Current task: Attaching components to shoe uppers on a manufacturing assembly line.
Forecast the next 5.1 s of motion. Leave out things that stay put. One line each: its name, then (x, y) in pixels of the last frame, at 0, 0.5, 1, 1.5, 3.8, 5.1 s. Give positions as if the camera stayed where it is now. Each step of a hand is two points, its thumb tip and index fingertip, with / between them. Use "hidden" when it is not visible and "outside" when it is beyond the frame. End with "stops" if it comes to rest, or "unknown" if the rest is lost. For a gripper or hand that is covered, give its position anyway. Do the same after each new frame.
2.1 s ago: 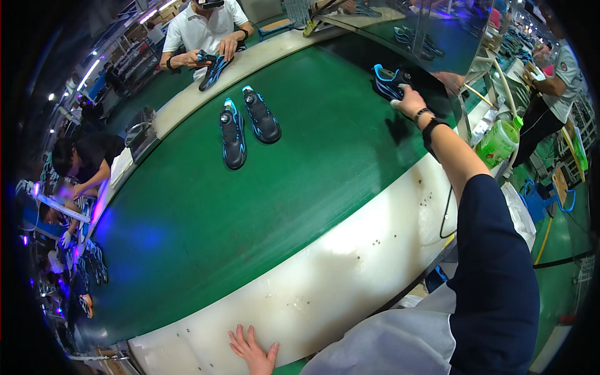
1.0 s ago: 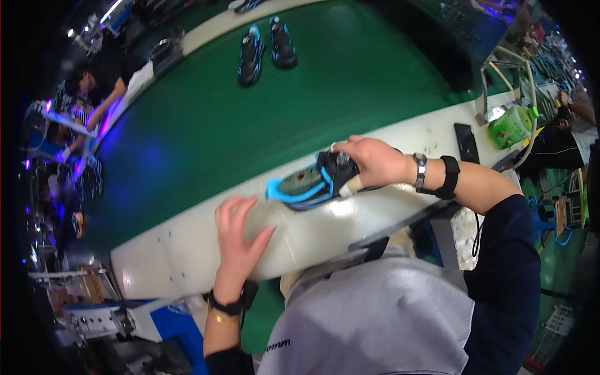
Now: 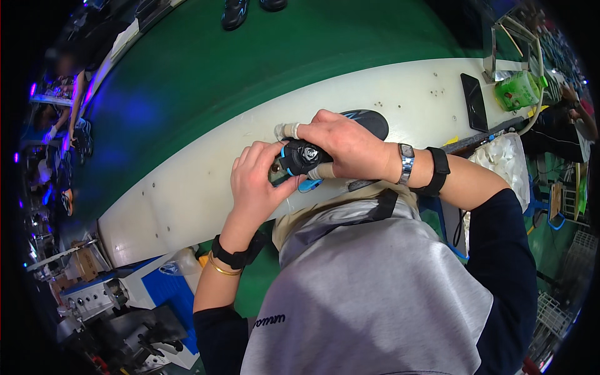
black shoe with blue trim: (319, 153) (312, 153) (309, 155) (312, 152) (367, 126) (368, 28)
left hand: (304, 179)/(287, 147) (296, 177)/(287, 150) (301, 181)/(286, 149) (308, 182)/(285, 144) (277, 152)/(283, 144) (252, 200)/(232, 176)
right hand: (321, 163)/(293, 136) (324, 179)/(321, 142) (311, 167)/(312, 139) (304, 166)/(304, 135) (295, 146)/(291, 137) (380, 60)/(395, 40)

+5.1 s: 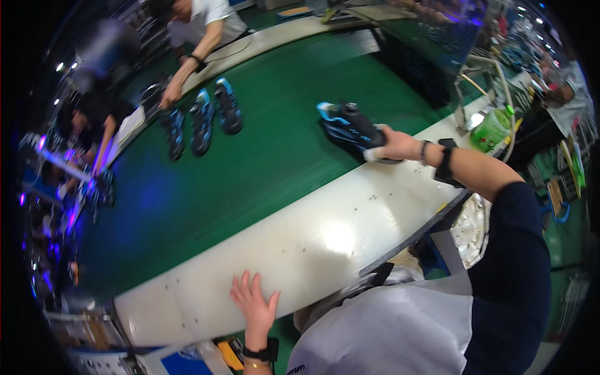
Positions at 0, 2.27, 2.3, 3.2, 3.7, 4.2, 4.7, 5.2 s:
black shoe with blue trim: (356, 131) (235, 103) stops
black shoe with blue trim: hidden (339, 245) (339, 247) (332, 250) (327, 248) (330, 252) (329, 250) (326, 237)
left hand: (278, 295)/(259, 276) (336, 276)/(312, 257) (338, 278)/(313, 257) (323, 269)/(309, 253) (322, 271)/(308, 255) (334, 272)/(312, 252) (331, 271)/(311, 252) (315, 275)/(292, 249)
right hand: (370, 158)/(378, 132) (356, 259)/(327, 221) (358, 260)/(327, 222) (337, 261)/(345, 234) (334, 261)/(322, 235) (337, 265)/(331, 244) (331, 258)/(317, 234) (318, 271)/(321, 249)

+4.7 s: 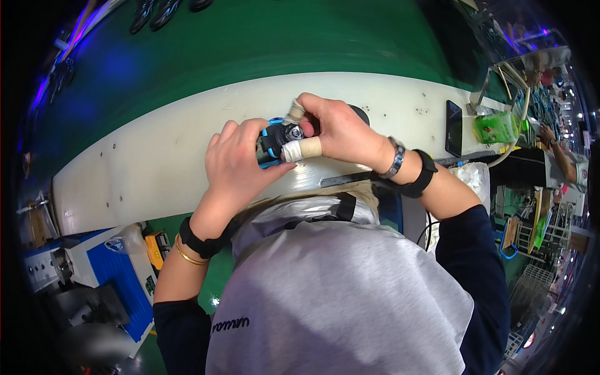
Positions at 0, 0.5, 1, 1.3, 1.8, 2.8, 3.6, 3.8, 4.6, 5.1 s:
black shoe with blue trim: (292, 137) (303, 124) (344, 125) (342, 123) (319, 123) (300, 126) outside outside stops
left hand: (286, 163)/(271, 127) (265, 162)/(250, 116) (307, 151)/(302, 102) (305, 146)/(301, 97) (249, 127)/(254, 115) (243, 137)/(245, 126) (211, 180)/(193, 156) (214, 184)/(198, 157) (206, 173)/(190, 148) (211, 174)/(194, 150)
right hand: (293, 143)/(287, 109) (272, 153)/(285, 128) (478, 175)/(485, 164) (471, 196)/(474, 184) (397, 124)/(390, 101) (316, 152)/(286, 83) (353, 11)/(373, 2) outside (382, 69)/(379, 61) (371, 119)/(369, 99)

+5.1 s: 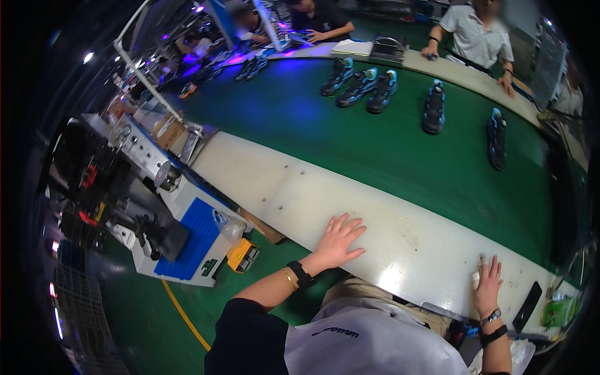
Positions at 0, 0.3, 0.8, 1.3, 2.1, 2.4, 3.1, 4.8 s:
right hand: (478, 280)/(485, 264) (476, 287)/(483, 270) (470, 290)/(481, 268) (469, 293)/(479, 272) (467, 286)/(479, 276) (465, 287)/(475, 279) stops

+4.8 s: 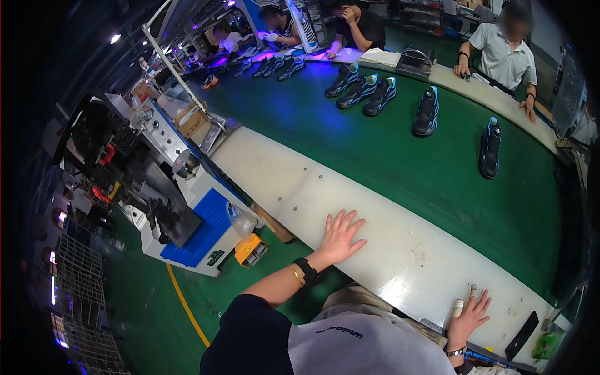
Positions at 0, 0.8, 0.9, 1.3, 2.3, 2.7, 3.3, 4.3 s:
right hand: (463, 305)/(474, 299) (463, 306)/(474, 298) (463, 305)/(475, 298) (463, 307)/(474, 299) (464, 304)/(476, 296) (457, 304)/(474, 293) (454, 294)/(468, 287) (454, 298)/(468, 292)

